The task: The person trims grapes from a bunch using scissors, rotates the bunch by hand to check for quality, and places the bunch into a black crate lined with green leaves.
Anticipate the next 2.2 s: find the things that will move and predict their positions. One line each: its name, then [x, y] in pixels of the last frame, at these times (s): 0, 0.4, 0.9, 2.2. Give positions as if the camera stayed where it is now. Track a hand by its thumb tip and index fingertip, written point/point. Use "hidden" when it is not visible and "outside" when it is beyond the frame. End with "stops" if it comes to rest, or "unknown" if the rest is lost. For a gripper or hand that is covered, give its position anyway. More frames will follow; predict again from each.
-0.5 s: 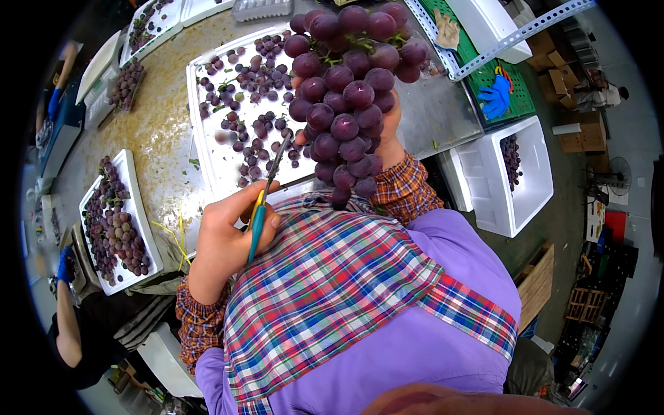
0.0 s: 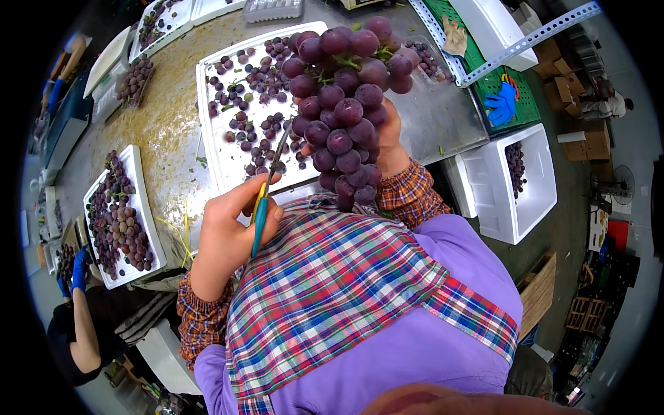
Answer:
large bunch of purple grapes: [344, 106] [330, 108] [334, 110] [336, 112]
right hand: [373, 88]/[318, 92] [361, 89]/[319, 87] [362, 89]/[308, 93] [357, 88]/[308, 92]

